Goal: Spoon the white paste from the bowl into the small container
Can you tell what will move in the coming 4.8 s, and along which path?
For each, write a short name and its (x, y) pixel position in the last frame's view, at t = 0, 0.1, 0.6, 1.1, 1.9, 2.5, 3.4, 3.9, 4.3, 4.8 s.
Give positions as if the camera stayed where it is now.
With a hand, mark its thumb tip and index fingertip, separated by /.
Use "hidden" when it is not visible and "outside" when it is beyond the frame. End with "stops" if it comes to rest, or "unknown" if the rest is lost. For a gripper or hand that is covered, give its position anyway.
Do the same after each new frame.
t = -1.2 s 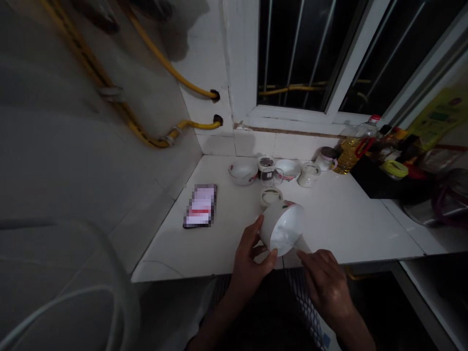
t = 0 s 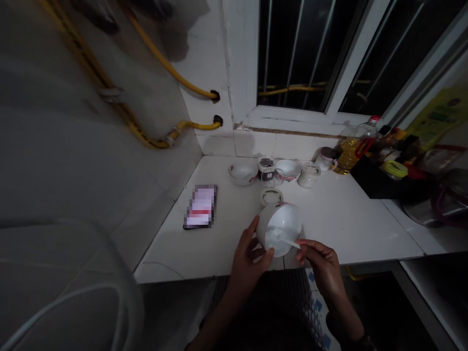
white bowl with red pattern: (280, 230) (278, 230) (275, 239) (270, 239) (278, 236) (298, 244) (309, 227) (312, 224) (313, 216) (307, 211)
small white plastic spoon: (287, 241) (286, 238) (293, 227) (278, 202) (279, 241) (309, 239) (307, 234) (313, 220) (319, 213) (302, 197)
left hand: (271, 247)/(258, 218) (269, 246)/(255, 217) (260, 249)/(252, 224) (253, 249)/(246, 227) (266, 250)/(256, 218) (286, 254)/(278, 224) (300, 236)/(290, 212) (304, 232)/(294, 209) (307, 219)/(296, 204) (304, 214)/(295, 206)
right hand: (300, 245)/(295, 243) (302, 245)/(297, 243) (311, 233)/(304, 232) (295, 210)/(284, 205) (303, 248)/(281, 245) (325, 243)/(316, 240) (321, 234)/(316, 236) (323, 224)/(319, 222) (333, 218)/(330, 217) (317, 201)/(311, 201)

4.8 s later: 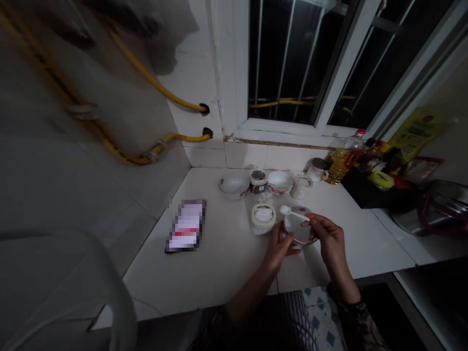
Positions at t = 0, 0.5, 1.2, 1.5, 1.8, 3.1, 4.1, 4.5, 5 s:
white bowl with red pattern: (301, 226) (297, 227) (306, 229) (307, 228) stops
small white plastic spoon: (295, 214) (288, 211) (306, 231) (301, 228) (316, 217) (306, 240) (306, 239) (322, 230) (315, 235)
left hand: (298, 231)/(289, 221) (295, 232)/(286, 220) (298, 238)/(288, 218) (299, 238)/(290, 218) (299, 237)/(290, 217) (297, 236)/(287, 213) (300, 238)/(290, 215) stops
right hand: (310, 219)/(305, 217) (305, 220)/(297, 215) (325, 239)/(309, 232) (318, 236)/(307, 228) (325, 232)/(315, 223) (322, 252)/(313, 246) (321, 249)/(312, 244) (338, 246)/(326, 237) (329, 255)/(318, 242)

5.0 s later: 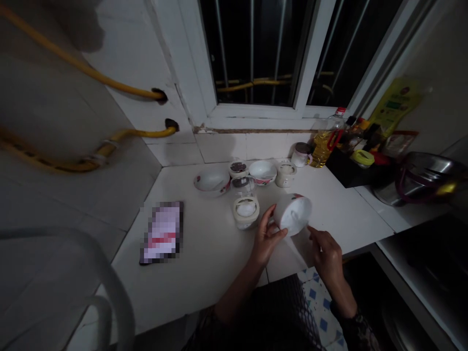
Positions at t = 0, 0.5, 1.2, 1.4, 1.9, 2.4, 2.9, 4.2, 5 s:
small white plastic spoon: (301, 221) (289, 232) (294, 218) (289, 212) (258, 206) (253, 211) (255, 210) (295, 209) (280, 211)
left hand: (287, 229)/(275, 206) (286, 227)/(272, 206) (284, 219)/(277, 210) (285, 218)/(276, 210) (281, 218)/(280, 214) (280, 230)/(275, 218) (270, 254)/(270, 241) (219, 229)/(216, 217) (218, 235)/(220, 222)
right hand: (315, 239)/(304, 228) (296, 238)/(291, 235) (305, 226)/(300, 223) (301, 221)/(295, 218) (271, 213)/(263, 209) (271, 227)/(256, 215) (269, 216)/(261, 216) (304, 211)/(300, 208) (287, 214)/(282, 213)

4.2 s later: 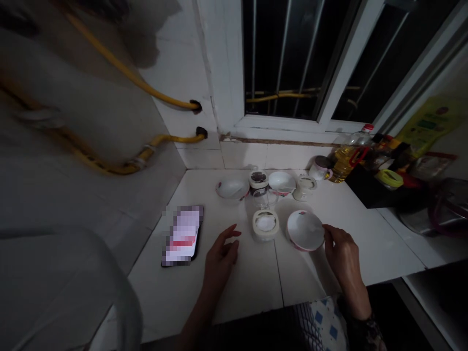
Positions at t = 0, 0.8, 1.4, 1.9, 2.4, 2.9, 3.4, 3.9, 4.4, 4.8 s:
small white plastic spoon: (316, 228) (301, 229) (307, 221) (290, 218) (312, 233) (314, 235) stops
cream lidded seasoning jar: (304, 188) (304, 188) (304, 188) (304, 188) (304, 188) (304, 188) (304, 188) (306, 188) (327, 194) (359, 223)
left hand: (239, 241)/(236, 227) (237, 247)/(239, 233) (239, 247)/(240, 233) (236, 242)/(237, 228) (262, 202)/(262, 188) (258, 230)/(263, 220) (277, 221)/(281, 208) (277, 222)/(282, 207) (280, 223)/(279, 205) (280, 222)/(279, 204)
right hand: (326, 232)/(320, 227) (307, 233)/(301, 231) (323, 224)/(319, 226) (308, 230)/(301, 225) (321, 235)/(317, 233) (326, 238)/(320, 233) (340, 233)/(336, 224) (298, 193)/(319, 172) (317, 194)/(338, 178) (346, 223)/(369, 204)

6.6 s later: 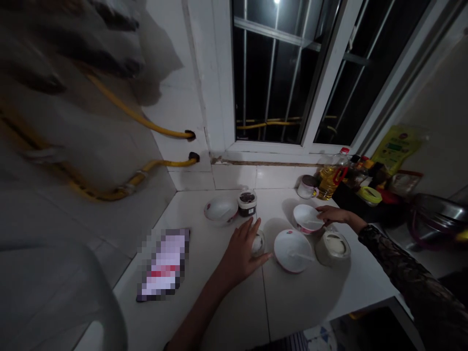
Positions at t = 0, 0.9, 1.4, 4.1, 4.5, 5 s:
small clear-lidded container of white paste: (257, 243) (253, 245) (253, 244) (250, 241) (247, 210) (248, 202)
small jar of dark spice: (247, 204) (246, 202) (248, 207) (297, 197) (293, 201) (296, 202)
white bowl with red pattern: (221, 210) (221, 210) (221, 210) (271, 201) stops
left hand: (266, 253)/(260, 220) (254, 262)/(252, 218) (253, 261)/(253, 220) (252, 255)/(249, 213) (251, 221)/(242, 190) (252, 212)/(242, 183)
right hand: (315, 219)/(310, 214) (250, 209)/(248, 180) (250, 213)/(233, 193) (277, 203)/(281, 200) (291, 196)/(289, 192) (319, 272)/(313, 268)

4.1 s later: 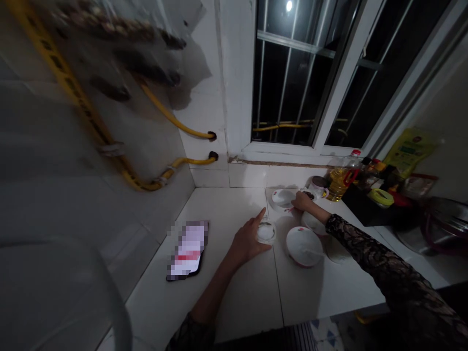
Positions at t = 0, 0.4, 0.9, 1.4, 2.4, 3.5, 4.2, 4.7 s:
white bowl with red pattern: (304, 247) (304, 247) (304, 247) (304, 247) (265, 229) (243, 210) stops
small clear-lidded container of white paste: (266, 233) (263, 206) (262, 199) (264, 198) (268, 205) stops
cream lidded seasoning jar: (336, 251) (336, 251) (336, 251) (336, 251) (336, 251) (336, 251) (348, 256) (291, 266)
left hand: (266, 247)/(263, 209) (264, 216)/(257, 187) (265, 208)/(256, 182) (268, 207)/(252, 181) (254, 224)/(256, 213) (228, 204)/(228, 196) (275, 262)/(284, 243) (269, 265)/(279, 241)
right hand: (288, 202)/(291, 199) (302, 195)/(301, 191) (331, 264)/(324, 263) (327, 265)/(320, 262) (335, 263)/(329, 260) (355, 268)/(369, 255) (333, 261)/(358, 238) (280, 282)/(301, 239)

